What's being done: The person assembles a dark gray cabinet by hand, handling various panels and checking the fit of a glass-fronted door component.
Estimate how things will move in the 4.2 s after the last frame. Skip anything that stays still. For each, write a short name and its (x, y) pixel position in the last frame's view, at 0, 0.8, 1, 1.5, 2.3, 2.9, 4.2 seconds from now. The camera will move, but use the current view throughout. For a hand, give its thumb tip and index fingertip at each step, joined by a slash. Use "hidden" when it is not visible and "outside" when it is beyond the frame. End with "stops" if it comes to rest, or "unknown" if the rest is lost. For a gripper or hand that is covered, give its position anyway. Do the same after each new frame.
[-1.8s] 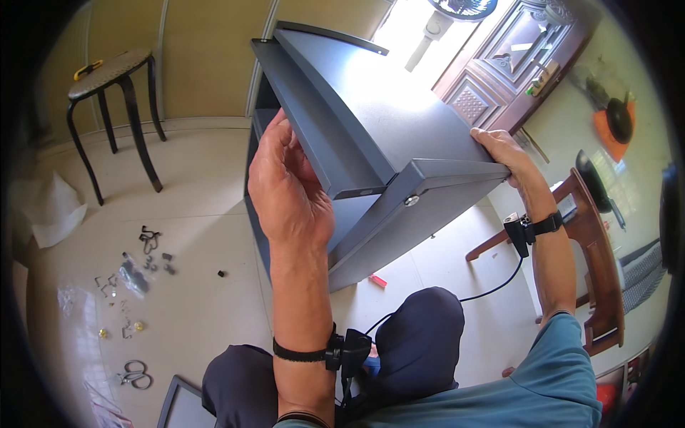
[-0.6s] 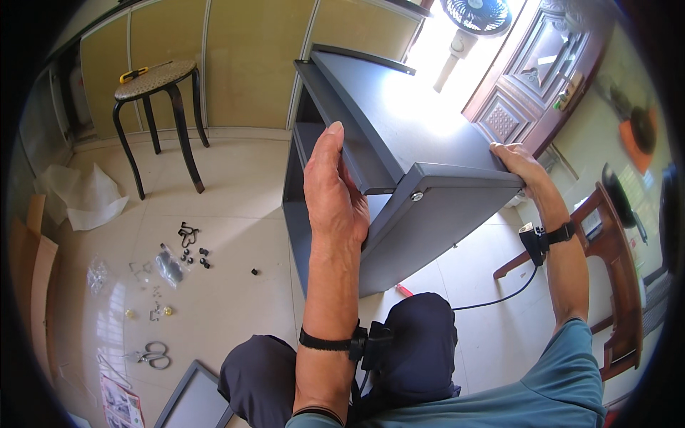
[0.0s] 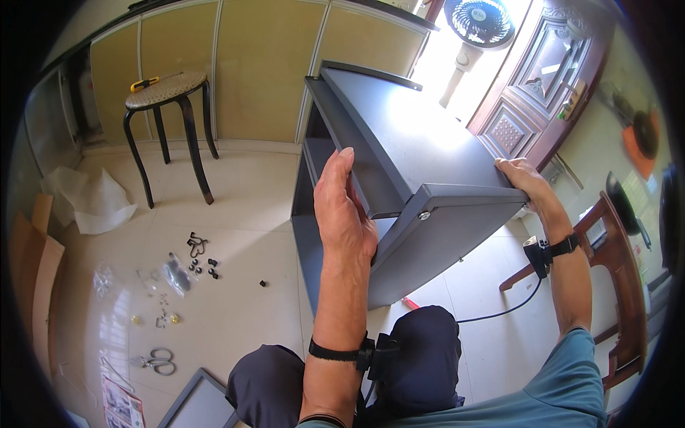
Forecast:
dark gray cabinet: (412, 198) (412, 201) (412, 201) (413, 195) (403, 200) (405, 191) (341, 183)
dark gray sliding door panel: (351, 144) (327, 150) (327, 149) (335, 141) (326, 133) stops
left hand: (340, 153)/(359, 148) (336, 163)/(318, 138) (339, 164)/(321, 136) (347, 163)/(326, 139) (321, 155)/(297, 144) (300, 245)/(293, 224) (217, 163)/(235, 182)
right hand: (497, 161)/(501, 173) (496, 159)/(498, 184) (496, 160)/(497, 182) (496, 161)/(496, 182) (495, 158)/(492, 172) (455, 229)/(445, 234) (388, 256)/(380, 255)

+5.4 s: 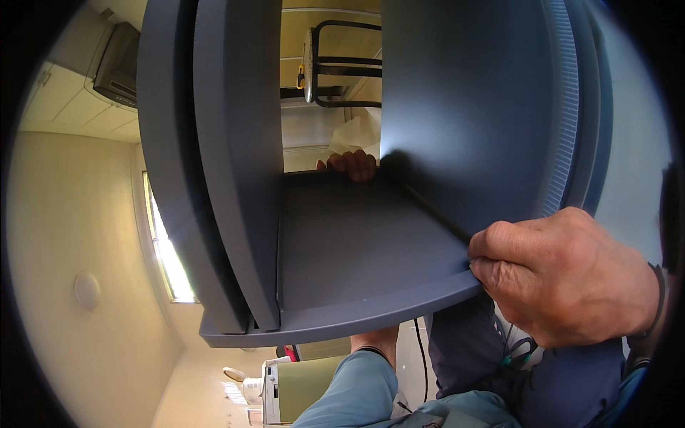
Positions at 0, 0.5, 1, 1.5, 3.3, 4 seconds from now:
dark gray cabinet: (385, 182) (387, 185) (441, 41) (433, 38) (418, 78) (411, 73)
dark gray sliding door panel: (238, 160) (238, 160) (249, 152) (311, 76) (167, 95) (189, 79)
left hand: (330, 184)/(348, 172) (330, 187)/(348, 174) (334, 186)/(352, 169) (341, 164)/(353, 143) (324, 144)/(335, 127) (321, 148)/(330, 128)
right hand: (513, 284)/(503, 267) (503, 285)/(490, 266) (318, 278)/(361, 256) (268, 195)/(330, 227) (245, 213)/(358, 278) (238, 168)/(327, 242)

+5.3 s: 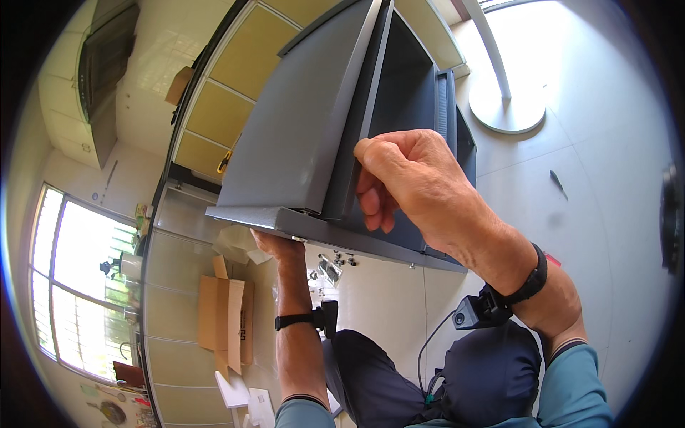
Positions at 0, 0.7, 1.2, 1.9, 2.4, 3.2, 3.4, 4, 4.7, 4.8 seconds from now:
dark gray cabinet: (337, 160) (338, 166) (351, 159) (355, 163) (351, 163) stops
left hand: (256, 216)/(263, 208) (251, 220)/(259, 208) (257, 216)/(269, 204) (262, 214)/(276, 200) (262, 216)/(277, 203) (264, 214)/(277, 201) (263, 214)/(277, 202) (261, 216)/(273, 201) (254, 214)/(262, 200) (254, 215)/(261, 202)
right hand: (364, 146)/(365, 195) (406, 321)/(431, 322) (390, 408)/(380, 403) (358, 392)/(360, 384) (358, 394)/(358, 386) (356, 394)/(356, 387) (352, 397)/(353, 390) (358, 392)/(357, 386) (356, 387)/(350, 386) (357, 387)/(350, 387)

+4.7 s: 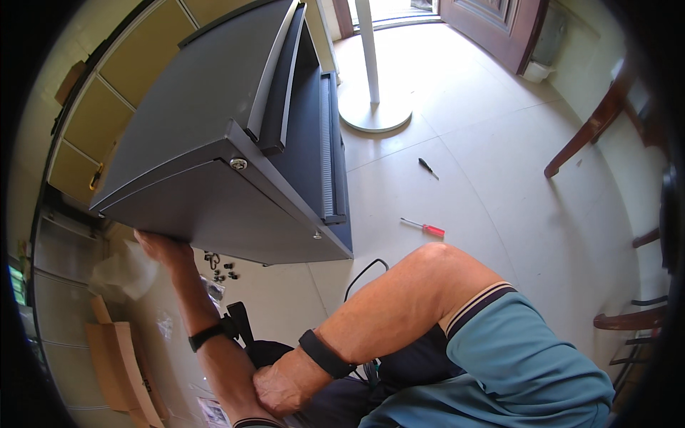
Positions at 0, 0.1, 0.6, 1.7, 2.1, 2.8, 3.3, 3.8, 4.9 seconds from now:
dark gray cabinet: (230, 155) (230, 157) (233, 159) (251, 140) (233, 147) (234, 151) (246, 147) stops
left hand: (135, 221)/(141, 208) (134, 223)/(140, 209) (134, 221)/(143, 208) (162, 210)/(178, 194) (151, 222)/(180, 201) (154, 222)/(172, 202) (172, 221)/(186, 203) (179, 214)/(198, 199) (174, 218)/(188, 200)
right hand: (294, 396)/(287, 398) (295, 396)/(287, 399) (291, 396)/(285, 396) (303, 392)/(301, 383) (297, 401)/(295, 393) (302, 397)/(295, 390) (296, 406)/(289, 393) (289, 412)/(289, 395) (297, 404)/(292, 390)

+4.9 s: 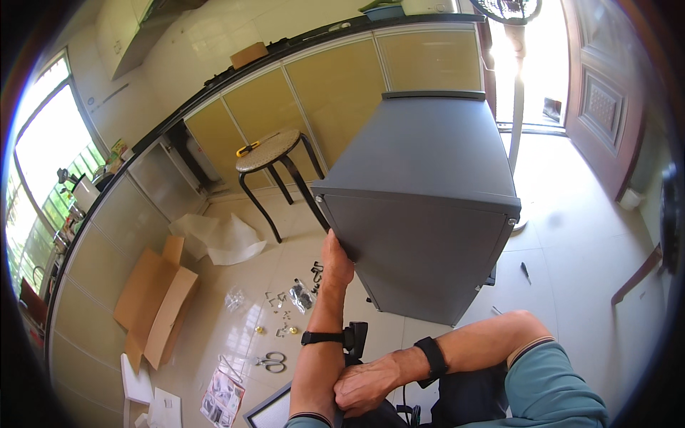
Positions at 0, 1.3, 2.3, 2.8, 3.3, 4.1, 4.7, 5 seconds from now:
left hand: (336, 225)/(352, 218) (337, 225)/(354, 219) (342, 223)/(359, 220) (342, 226)/(360, 222) (341, 226)/(356, 222) (353, 229)/(368, 229) (361, 239)/(369, 236) (366, 241)/(374, 242)

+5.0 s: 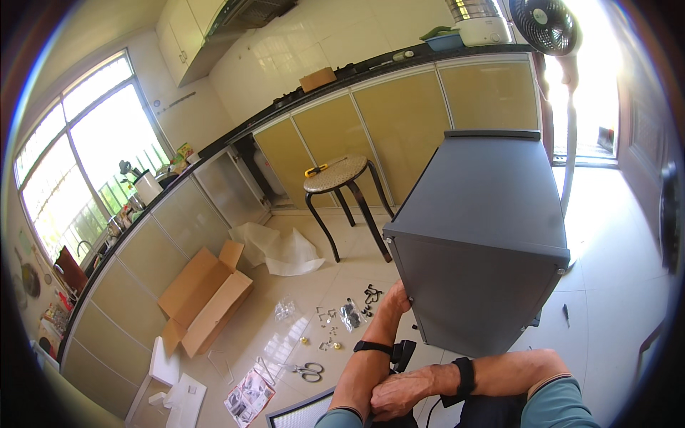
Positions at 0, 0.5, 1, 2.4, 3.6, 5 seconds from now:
dark gray cabinet: (479, 242) (480, 241) (480, 240) (482, 240) (498, 233) (487, 226)
left hand: (422, 270)/(430, 272) (421, 268)/(432, 270) (421, 266)/(432, 270) (425, 270)/(434, 268) (432, 276)/(435, 267) (488, 263)/(483, 266)
right hand: (379, 418)/(386, 409) (378, 419)/(388, 410) (379, 420)/(389, 411) (380, 421)/(389, 412) (390, 406)/(395, 397) (555, 158)/(545, 155)

